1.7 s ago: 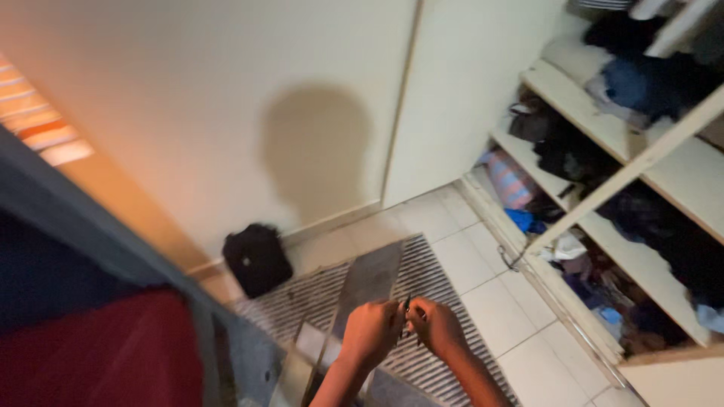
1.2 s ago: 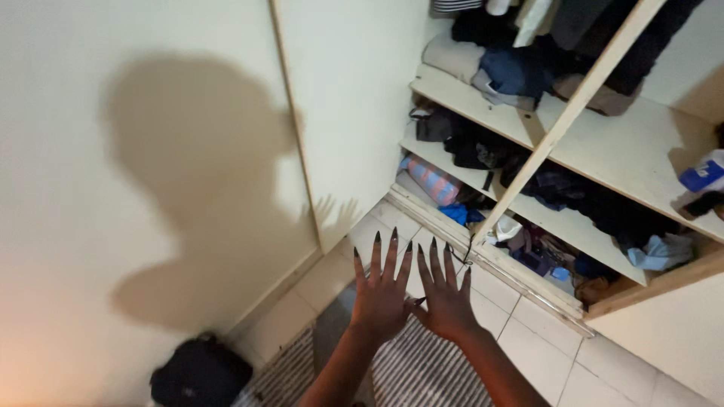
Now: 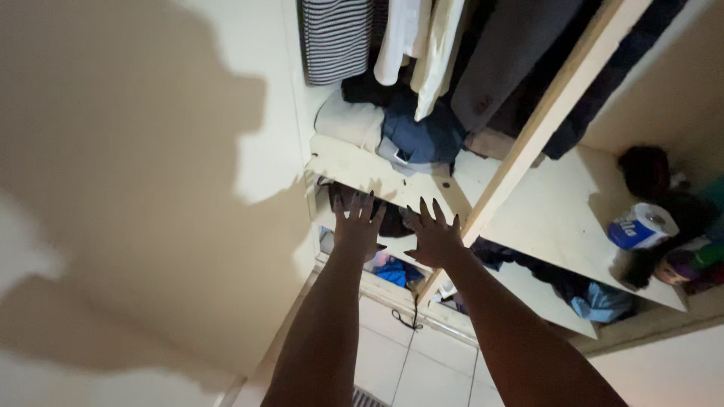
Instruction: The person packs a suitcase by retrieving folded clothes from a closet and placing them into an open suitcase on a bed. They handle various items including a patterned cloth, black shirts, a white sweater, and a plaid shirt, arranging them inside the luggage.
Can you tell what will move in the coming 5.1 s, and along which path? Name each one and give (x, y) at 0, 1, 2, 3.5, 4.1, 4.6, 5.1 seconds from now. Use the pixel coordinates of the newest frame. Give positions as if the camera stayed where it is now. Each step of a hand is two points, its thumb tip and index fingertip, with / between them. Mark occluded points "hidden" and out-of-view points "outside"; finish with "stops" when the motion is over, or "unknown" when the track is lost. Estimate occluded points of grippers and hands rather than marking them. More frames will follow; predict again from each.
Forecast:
folded blue jeans: (421, 136) (421, 136) (424, 141) (423, 139) (429, 172) (456, 234) (556, 365)
left hand: (384, 249)/(383, 205) (371, 179)/(389, 149) (405, 143)/(418, 125) (406, 152)/(419, 125) (412, 187)/(428, 159) (438, 242)/(465, 215) (528, 337)/(571, 313)
right hand: (408, 257)/(409, 212) (396, 192)/(412, 160) (428, 152)/(450, 155) (447, 155)/(448, 151) (451, 192)/(447, 187) (481, 267)/(487, 249) outside

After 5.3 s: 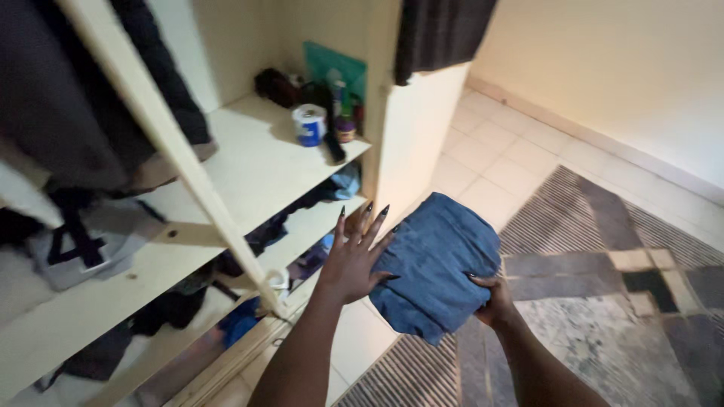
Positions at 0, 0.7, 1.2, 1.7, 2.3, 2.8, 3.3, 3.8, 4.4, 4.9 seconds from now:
folded blue jeans: (432, 266) (626, 346) outside outside outside outside outside outside outside outside
left hand: (395, 274)/(393, 231) (595, 337)/(620, 296) (720, 364)/outside outside outside outside outside outside outside outside
right hand: (474, 280)/(463, 269) (644, 385)/(625, 369) outside outside outside outside outside outside outside outside

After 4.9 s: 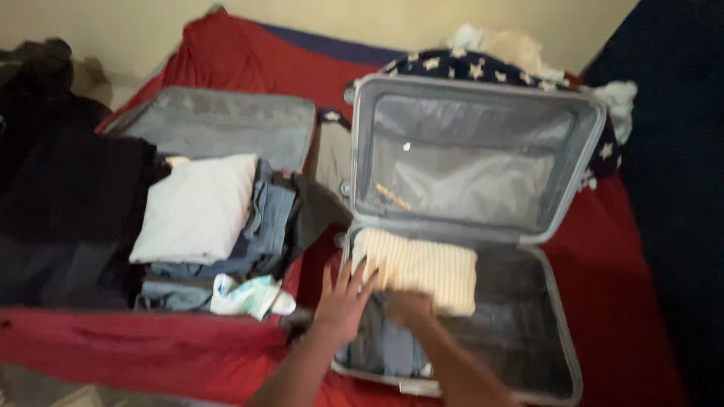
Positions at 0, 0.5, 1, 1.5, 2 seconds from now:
left hand: (353, 321)/(372, 275) (351, 306)/(363, 255) (344, 325)/(362, 273) (355, 345)/(378, 291) (421, 401)/(469, 370)
right hand: (386, 310)/(390, 279) (394, 297)/(416, 248) (385, 328)/(412, 276) (400, 356)/(430, 303) outside/(511, 400)

